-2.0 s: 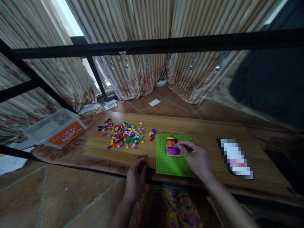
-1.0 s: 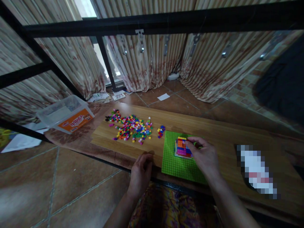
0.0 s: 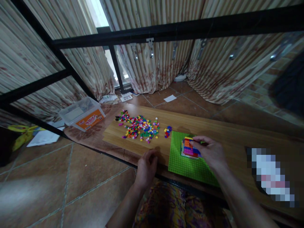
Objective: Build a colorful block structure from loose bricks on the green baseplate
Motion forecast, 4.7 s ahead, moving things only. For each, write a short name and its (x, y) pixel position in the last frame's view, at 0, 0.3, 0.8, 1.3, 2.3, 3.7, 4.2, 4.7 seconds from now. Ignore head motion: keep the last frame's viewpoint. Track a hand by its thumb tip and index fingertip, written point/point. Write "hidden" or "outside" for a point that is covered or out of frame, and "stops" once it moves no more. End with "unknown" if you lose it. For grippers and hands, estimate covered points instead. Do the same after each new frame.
small pale gray brick: hidden hidden hidden hidden (185, 162) (191, 144) (190, 143) (190, 142)
left hand: (155, 157)/(157, 152) (149, 145)/(148, 142) (149, 143)/(149, 142) (146, 142)/(148, 141) (189, 163)/(186, 164) (182, 158)/(179, 157) (179, 158)/(176, 158) (179, 159)/(176, 158)
right hand: (190, 141)/(192, 139) (197, 142)/(197, 140) (207, 153)/(206, 151) (206, 156)/(205, 155) (189, 166)/(185, 162) (194, 145)/(192, 144) (193, 145)/(191, 144) (192, 143)/(192, 142)

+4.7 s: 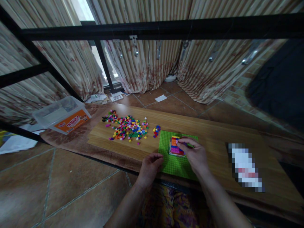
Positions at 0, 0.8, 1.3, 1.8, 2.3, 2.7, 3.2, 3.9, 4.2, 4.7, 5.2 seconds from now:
small green brick: hidden hidden hidden hidden hidden hidden hidden (165, 159) (179, 168) (186, 163) (179, 141)
left hand: (166, 159)/(163, 158) (166, 159)/(162, 158) (133, 153)/(131, 153) (119, 144)/(121, 140) (125, 140)/(125, 138) (127, 139)/(128, 137) (129, 138)/(130, 137) (163, 161)/(163, 162) (176, 171)/(177, 172) (174, 168)/(175, 169) (152, 151)/(153, 151)
right hand: (178, 143)/(179, 141) (177, 143)/(179, 141) (196, 148)/(196, 145) unknown

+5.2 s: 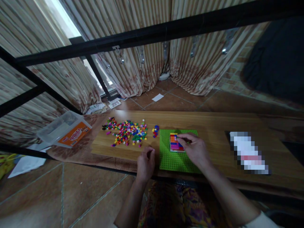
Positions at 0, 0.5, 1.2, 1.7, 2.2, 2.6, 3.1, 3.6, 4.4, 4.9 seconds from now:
small green brick: (177, 137) (178, 136) (179, 135) (179, 135) (184, 136) stops
small pink brick: hidden hidden hidden hidden (162, 154) (175, 156) (178, 156) (180, 141) (176, 140) (176, 139)
left hand: (153, 151)/(155, 151) (153, 151)/(154, 152) (154, 152)/(155, 152) (154, 151)/(155, 152) (164, 155)/(164, 156) (175, 159)/(177, 157) (179, 159)/(179, 157) (161, 154)/(162, 152) (157, 155)/(158, 152) (156, 155)/(159, 153)
right hand: (178, 138)/(177, 138) (180, 139)/(178, 136) (177, 137)/(179, 131) (176, 137)/(177, 132) (188, 142)/(187, 139) (180, 158)/(175, 153) (181, 159)/(179, 157) (183, 142)/(181, 142) (178, 140)/(178, 141) (178, 140)/(178, 141)

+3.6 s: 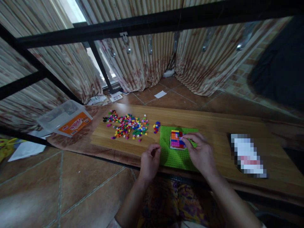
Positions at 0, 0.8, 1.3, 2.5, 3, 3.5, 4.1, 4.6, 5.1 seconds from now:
small yellow brick: (154, 126) (154, 126) (154, 126) hidden hidden (173, 146) (181, 144) (178, 138) (177, 137)
left hand: (160, 149)/(161, 148) (156, 150)/(158, 148) (156, 150)/(158, 149) (151, 129)/(154, 129) (151, 133)/(154, 131) (171, 147)/(174, 141) (177, 146)/(181, 138) (171, 135)/(171, 132) (176, 135)/(173, 132)
right hand: (184, 139)/(182, 139) (179, 137)/(178, 139) (179, 137)/(178, 138) (196, 152)/(193, 150) (195, 153)/(191, 151) (189, 152)/(184, 148) (186, 145)/(181, 143) (180, 139)/(179, 137) (179, 138)/(180, 137)

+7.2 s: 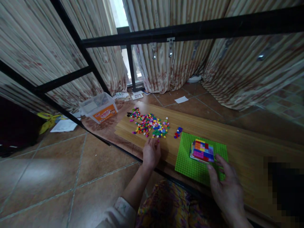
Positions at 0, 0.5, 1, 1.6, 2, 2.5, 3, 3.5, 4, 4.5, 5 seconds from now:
blue brick: hidden hidden hidden hidden hidden (216, 169) (219, 158) (211, 152) (209, 147) (207, 145) (206, 144)
left hand: (158, 144)/(160, 141) (159, 142)/(161, 142) (155, 119)/(154, 116) (156, 124)/(157, 124) (173, 132)/(174, 132) (218, 165)/(215, 164) (205, 159)/(203, 156) (194, 158)/(193, 148) (197, 161)/(197, 149) stops
right hand: (210, 167)/(216, 155) (213, 170)/(216, 161) (219, 175)/(221, 167) (221, 176)/(220, 169) (222, 174)/(219, 166) (214, 177)/(213, 164) (220, 164)/(217, 157) (210, 155)/(207, 148) (209, 149)/(206, 143) (207, 147)/(204, 140) (206, 147)/(204, 142)

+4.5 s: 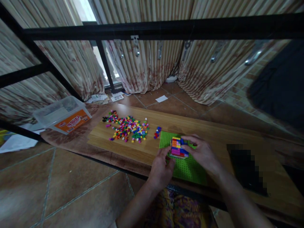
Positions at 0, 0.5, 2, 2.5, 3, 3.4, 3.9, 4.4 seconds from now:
left hand: (174, 160)/(174, 147) (173, 160)/(175, 149) (162, 163)/(164, 154) (162, 172)/(168, 163) (163, 173)/(167, 163) (140, 145)/(143, 139) (142, 133)/(145, 132) (143, 135)/(144, 135)
right hand: (183, 144)/(180, 138) (182, 144)/(180, 139) (204, 167)/(198, 163) (202, 172)/(196, 168) (202, 174)/(197, 169) (202, 176)/(198, 170) stops

